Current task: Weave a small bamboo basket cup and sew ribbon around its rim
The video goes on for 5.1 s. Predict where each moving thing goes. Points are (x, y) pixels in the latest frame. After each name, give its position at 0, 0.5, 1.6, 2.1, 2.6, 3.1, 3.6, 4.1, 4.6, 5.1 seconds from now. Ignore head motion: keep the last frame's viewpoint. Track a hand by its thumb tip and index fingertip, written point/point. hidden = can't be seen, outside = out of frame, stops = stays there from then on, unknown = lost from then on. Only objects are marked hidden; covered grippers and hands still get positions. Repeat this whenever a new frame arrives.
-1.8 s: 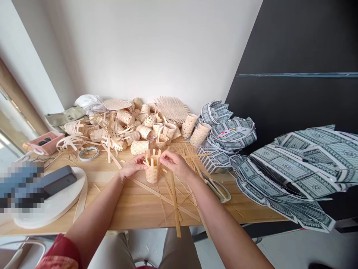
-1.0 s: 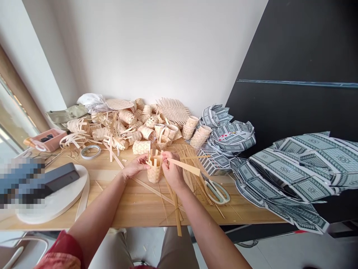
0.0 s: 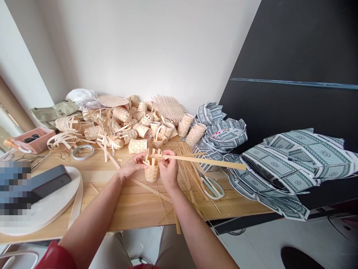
long flat bamboo weaving strip: (201, 161) (196, 156) (198, 165) (189, 172) (196, 162) (202, 155) (204, 155) (192, 142) (196, 143) (204, 152)
right hand: (164, 162)/(164, 154) (163, 160)/(162, 154) (164, 160)/(161, 156) (165, 159)/(161, 154) (163, 159)/(164, 154) (164, 160)/(163, 158) (163, 160)/(165, 158) (163, 158)/(166, 159) (165, 157)/(169, 149) (163, 157)/(166, 154)

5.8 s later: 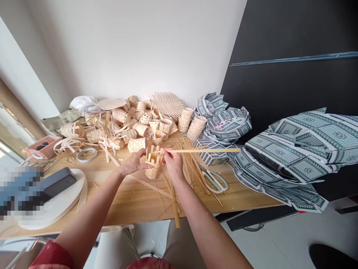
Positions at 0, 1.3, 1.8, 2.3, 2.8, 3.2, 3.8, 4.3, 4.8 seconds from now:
long flat bamboo weaving strip: (200, 151) (183, 138) (180, 135) (178, 133) (169, 131) (168, 130) (159, 131) (157, 129) (154, 132)
left hand: (151, 167)/(151, 154) (150, 176)/(155, 149) (151, 170)/(152, 152) stops
right hand: (162, 151)/(161, 152) (152, 155)/(151, 157) (153, 153)/(148, 154) (154, 153)/(150, 149) (152, 153)/(150, 153) stops

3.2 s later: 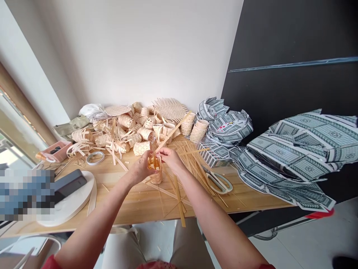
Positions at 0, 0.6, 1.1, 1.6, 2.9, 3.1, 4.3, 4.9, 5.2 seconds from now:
long flat bamboo weaving strip: (172, 133) (164, 135) (161, 133) (159, 135) (192, 142) (194, 149) (194, 176) (195, 178) (193, 183)
left hand: (156, 171)/(153, 154) (156, 170)/(152, 154) (155, 169)/(152, 154) (156, 169)/(155, 159) (158, 170)/(157, 162) (157, 170)/(157, 162) (146, 154)/(150, 154) (152, 164)/(153, 164) unknown
right hand: (156, 155)/(155, 155) (156, 154)/(155, 155) (155, 154)/(154, 155) (156, 154)/(154, 155) (163, 154)/(159, 156) (164, 154)/(160, 156) (167, 162)/(164, 162) (167, 163)/(164, 164) (167, 165)/(164, 166)

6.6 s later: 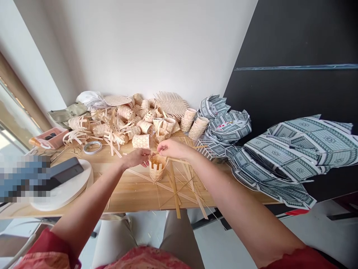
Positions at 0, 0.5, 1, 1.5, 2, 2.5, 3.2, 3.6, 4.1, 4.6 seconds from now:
half-woven bamboo basket cup: (157, 167) (158, 170) (159, 160) (158, 155) (159, 155) (153, 150) (153, 154) (150, 151) stops
long flat bamboo weaving strip: (178, 161) (181, 170) (192, 174) (196, 188) (191, 183) (187, 163) (157, 123) (156, 118) stops
right hand: (160, 154)/(156, 154) (162, 158)/(160, 161) (168, 150)/(163, 152) (168, 152)/(165, 152) (169, 150)/(164, 151) (173, 137)/(170, 136) (163, 139)/(159, 140) (157, 134)/(153, 137) (157, 133)/(154, 139) (161, 134)/(159, 138)

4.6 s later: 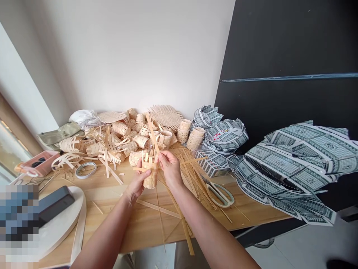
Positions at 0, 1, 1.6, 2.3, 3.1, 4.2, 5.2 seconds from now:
half-woven bamboo basket cup: (149, 172) (150, 175) (151, 177) (150, 175) (150, 170) (147, 166) (148, 164)
long flat bamboo weaving strip: (153, 134) (137, 148) (134, 151) (129, 152) (152, 154) (153, 159) (153, 143)
left hand: (151, 169)/(144, 155) (151, 170)/(154, 166) (150, 169)/(154, 168) (146, 166)/(152, 168) (155, 170)/(145, 157) (156, 170)/(144, 159) (156, 170)/(143, 159)
right hand: (159, 153)/(157, 156) (160, 162)/(156, 163) (161, 164)/(158, 165) (161, 163)/(155, 163) (167, 162)/(162, 159) (155, 162)/(153, 165) (156, 158)/(156, 160)

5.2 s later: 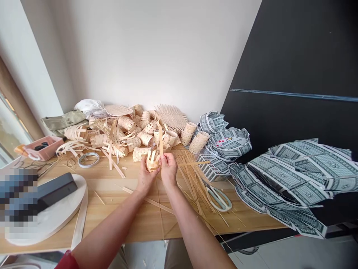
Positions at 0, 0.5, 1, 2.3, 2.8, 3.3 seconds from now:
half-woven bamboo basket cup: (153, 161) (154, 162) (156, 163) (156, 169) stops
long flat bamboo weaving strip: (161, 140) (155, 147) (150, 148) (149, 152) (152, 154) (151, 156)
left hand: (160, 167)/(148, 155) (161, 169)/(149, 155) (162, 170)/(152, 156) (153, 165)/(153, 157) (157, 166)/(150, 154) (160, 168)/(153, 156)

